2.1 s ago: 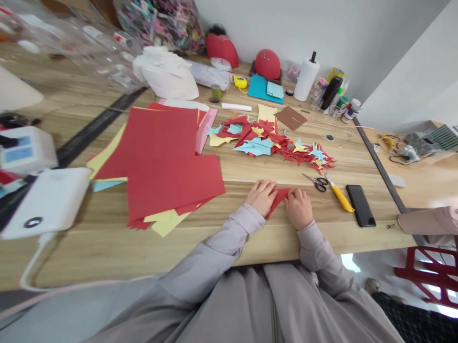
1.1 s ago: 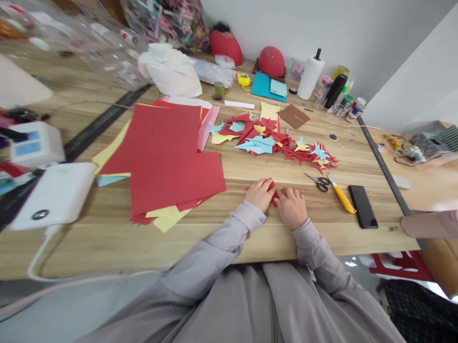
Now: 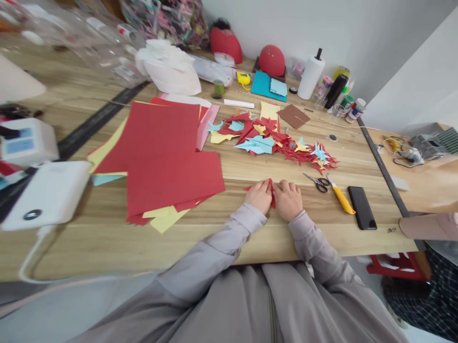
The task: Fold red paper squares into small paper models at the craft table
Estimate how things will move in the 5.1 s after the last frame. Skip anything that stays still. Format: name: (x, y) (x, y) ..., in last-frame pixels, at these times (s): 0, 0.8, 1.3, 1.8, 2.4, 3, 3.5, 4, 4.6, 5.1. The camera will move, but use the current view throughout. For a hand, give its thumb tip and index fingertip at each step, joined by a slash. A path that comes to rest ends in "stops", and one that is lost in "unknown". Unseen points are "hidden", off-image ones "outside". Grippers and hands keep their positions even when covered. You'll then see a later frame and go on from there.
small folded red paper square: (272, 192) (272, 193) (273, 193) (273, 193) (272, 194) (273, 183) (273, 185) (272, 185) (270, 180) (269, 182)
left hand: (269, 192)/(270, 183) (269, 193)/(271, 185) (270, 194)/(271, 184) (271, 191)/(274, 181) (272, 190)/(274, 181) (272, 179)/(274, 171) (271, 179)/(275, 170) (274, 186)/(272, 172) (275, 195)/(277, 186) (262, 202)/(274, 189)
right hand: (273, 193)/(273, 183) (272, 189)/(271, 180) (276, 196)/(274, 187) (273, 191)/(271, 182) (273, 194)/(272, 185) (274, 189)/(273, 178) (279, 201)/(276, 192) (279, 203)/(277, 195) (283, 201)/(281, 197) (340, 200)/(342, 192)

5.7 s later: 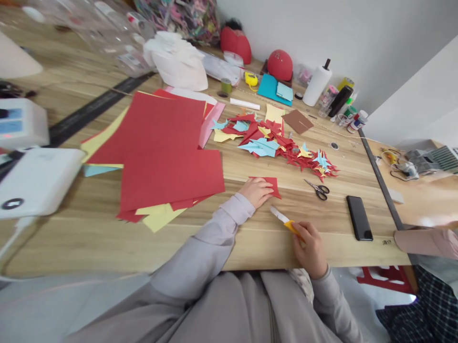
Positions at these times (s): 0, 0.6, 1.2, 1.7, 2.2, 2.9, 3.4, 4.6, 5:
yellow-handled knife: (288, 223) (287, 221) (283, 220) (283, 218) (288, 217) (287, 211) (287, 210) (288, 205) (290, 205)
left hand: (271, 195)/(274, 193) (273, 196)/(272, 196) (277, 195)/(276, 181) unknown
right hand: (298, 236)/(290, 223) (293, 234)/(288, 220) (283, 226)/(283, 217) (285, 223)/(283, 213) (289, 224)/(286, 214) (289, 216)/(286, 206) (290, 217)/(287, 207) (291, 211)/(287, 202) (293, 210)/(288, 201)

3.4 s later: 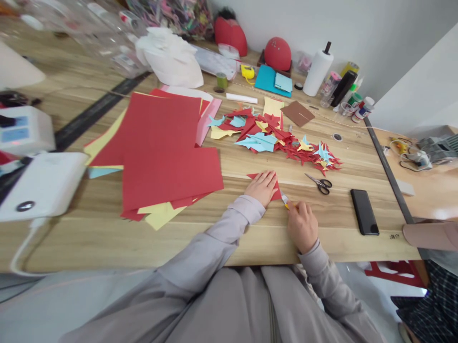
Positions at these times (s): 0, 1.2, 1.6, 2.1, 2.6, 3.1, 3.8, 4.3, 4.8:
yellow-handled knife: (288, 206) (288, 201) (290, 200) (291, 197) (293, 195) (290, 194) (288, 189) (289, 186) (289, 183)
right hand: (291, 212)/(288, 202) (292, 207)/(288, 197) (294, 205)/(289, 196) (294, 203)/(289, 194) (297, 201)/(290, 192) (290, 201)/(286, 191) (289, 196)/(286, 186) (288, 192)/(285, 183) (286, 189)/(284, 180)

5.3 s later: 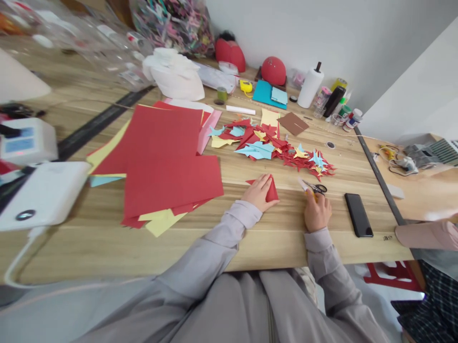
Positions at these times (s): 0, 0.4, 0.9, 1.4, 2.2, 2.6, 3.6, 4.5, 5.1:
small folded red paper square: (271, 191) (270, 190) (272, 190) (271, 188) (264, 186) (258, 184) (269, 178) (272, 171) (258, 167)
yellow-handled knife: (310, 191) (325, 200) (331, 203) (332, 209) stops
red paper offcut: hidden (260, 181) (258, 182) (258, 182) (250, 180) (214, 178) (207, 175) stops
left hand: (278, 200)/(273, 179) (263, 187)/(263, 177) (278, 210)/(281, 205) (274, 200)/(279, 203) (259, 184)/(260, 175) (210, 175)/(210, 168) (268, 182)/(274, 182) (250, 166)/(255, 161) (261, 164)/(260, 165)
right hand: (311, 200)/(308, 190) (325, 205)/(323, 195) (322, 203)/(322, 194) (284, 210)/(276, 203) (276, 201)/(276, 193) (267, 200)/(267, 188) (283, 188)/(277, 185) (288, 183)/(286, 184) (285, 185)/(283, 188)

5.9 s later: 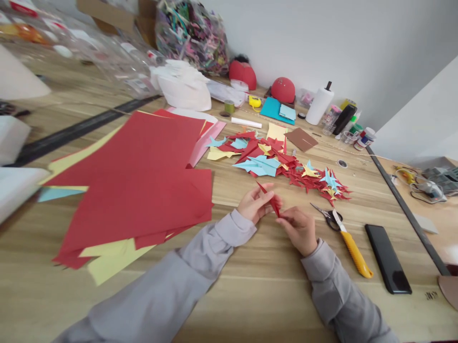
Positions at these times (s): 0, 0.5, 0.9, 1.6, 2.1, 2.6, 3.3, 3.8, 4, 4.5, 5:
small folded red paper square: (273, 201) (281, 203) (275, 208) (282, 206) (283, 201) (282, 205) (275, 212) (277, 212) (275, 218) (276, 221) (277, 222)
left hand: (274, 192)/(273, 185) (275, 197)/(277, 189) (271, 208)/(279, 190) (278, 200)/(277, 186) (265, 203)/(277, 195) (272, 207)/(279, 196) (261, 215)/(270, 214) (269, 212)/(268, 216) (264, 217)/(268, 203) (282, 249)/(281, 224) (282, 253)/(281, 223)
right hand: (278, 219)/(279, 218) (288, 208)/(285, 214) (282, 215)/(280, 212) (296, 202)/(294, 201) (300, 204)/(294, 200) (300, 206)/(295, 202) (290, 221)/(281, 216) (289, 213)/(290, 220) (287, 218)/(291, 217) (288, 221)/(292, 212) (291, 221)/(295, 210)

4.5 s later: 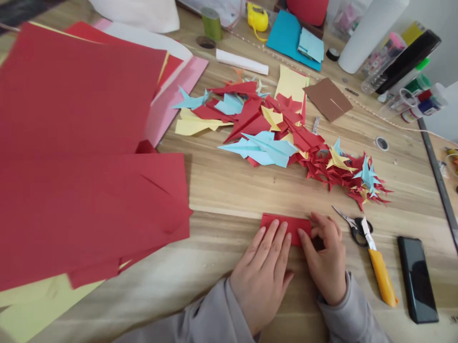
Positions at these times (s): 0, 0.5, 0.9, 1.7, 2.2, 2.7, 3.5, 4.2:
right hand: (302, 231)/(308, 218) (306, 233)/(313, 217) (306, 231)/(315, 215) (307, 231)/(303, 226) (307, 232)/(301, 228) (308, 230)/(302, 227) (300, 242)/(301, 225) (308, 238)/(306, 231)

